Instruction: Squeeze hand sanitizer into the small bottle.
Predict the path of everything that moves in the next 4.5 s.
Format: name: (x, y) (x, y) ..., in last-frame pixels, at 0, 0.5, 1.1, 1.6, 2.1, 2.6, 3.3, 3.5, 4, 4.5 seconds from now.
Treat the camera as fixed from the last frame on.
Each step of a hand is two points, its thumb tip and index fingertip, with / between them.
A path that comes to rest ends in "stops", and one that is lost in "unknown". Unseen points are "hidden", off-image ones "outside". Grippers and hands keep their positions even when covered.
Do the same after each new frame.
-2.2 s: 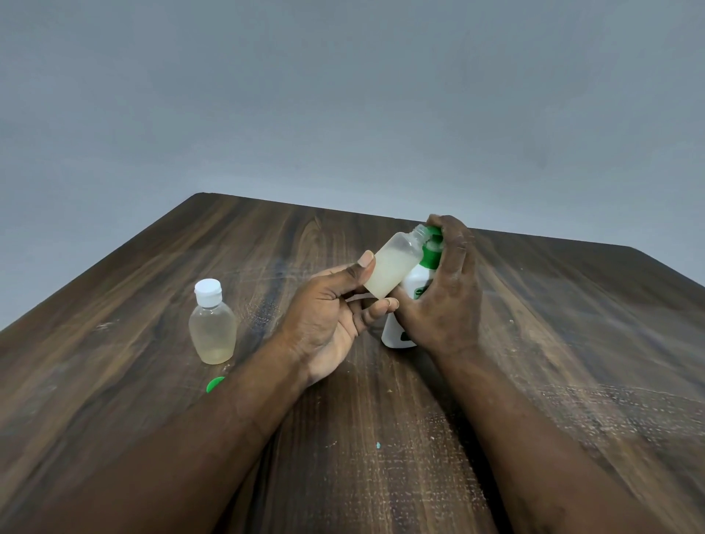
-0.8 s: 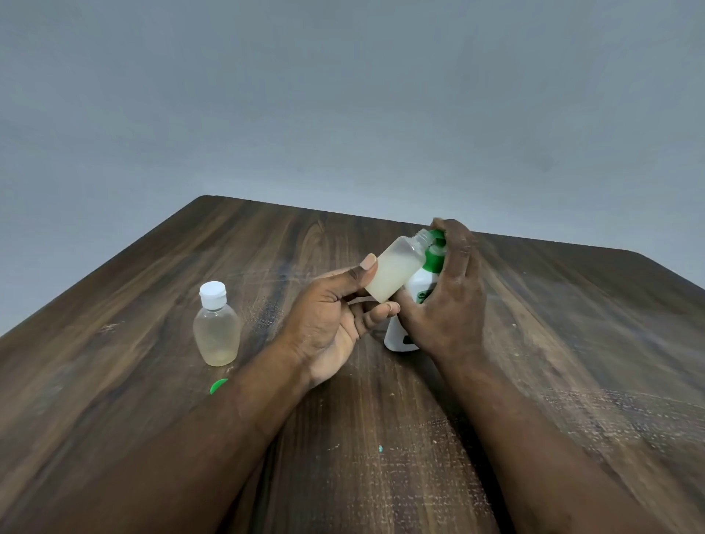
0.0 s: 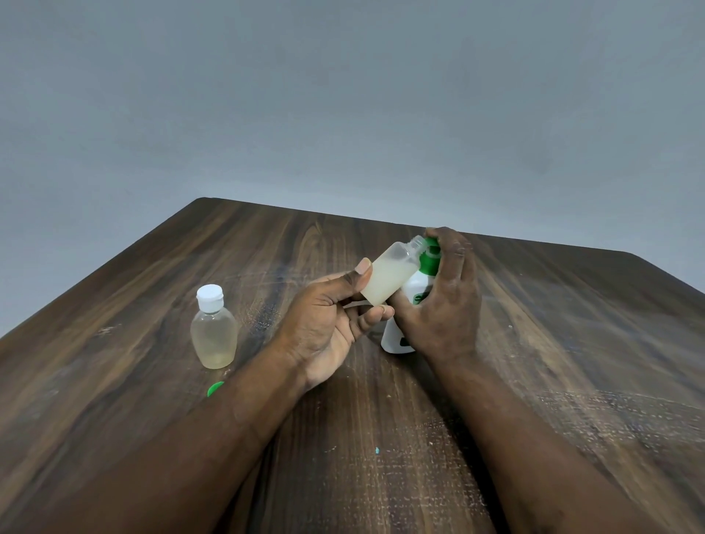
left hand: (369, 262)/(384, 279) (370, 262)/(385, 278) (371, 263)/(385, 280) (371, 265)/(389, 280) (372, 269)/(386, 283) (371, 269)/(388, 283) (373, 271)/(388, 283) stops

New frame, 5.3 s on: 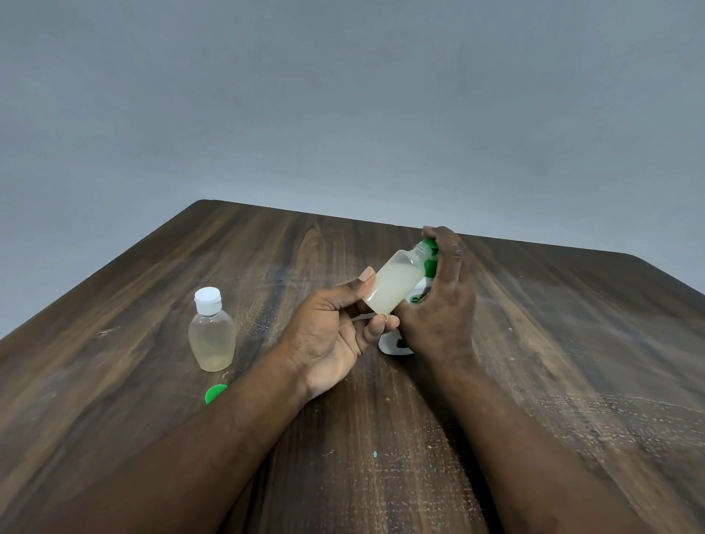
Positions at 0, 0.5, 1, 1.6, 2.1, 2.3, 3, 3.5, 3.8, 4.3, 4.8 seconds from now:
small clear uncapped bottle: (395, 280) (389, 275) (387, 271) (388, 270) (385, 269) stops
left hand: (375, 277)/(392, 288) (369, 273)/(385, 281) (367, 272)/(377, 270) (364, 268)/(376, 272) (361, 268)/(372, 271) (358, 269)/(368, 271) (356, 265)/(367, 267) (356, 264)/(367, 266) (355, 264)/(363, 265) (359, 265)/(368, 265) (361, 266)/(369, 265)
right hand: (395, 284)/(427, 231) (386, 285)/(429, 227) (386, 287)/(426, 226) (386, 284)/(432, 225) (384, 282)/(433, 228) (387, 280)/(432, 232) (380, 278)/(428, 226) stops

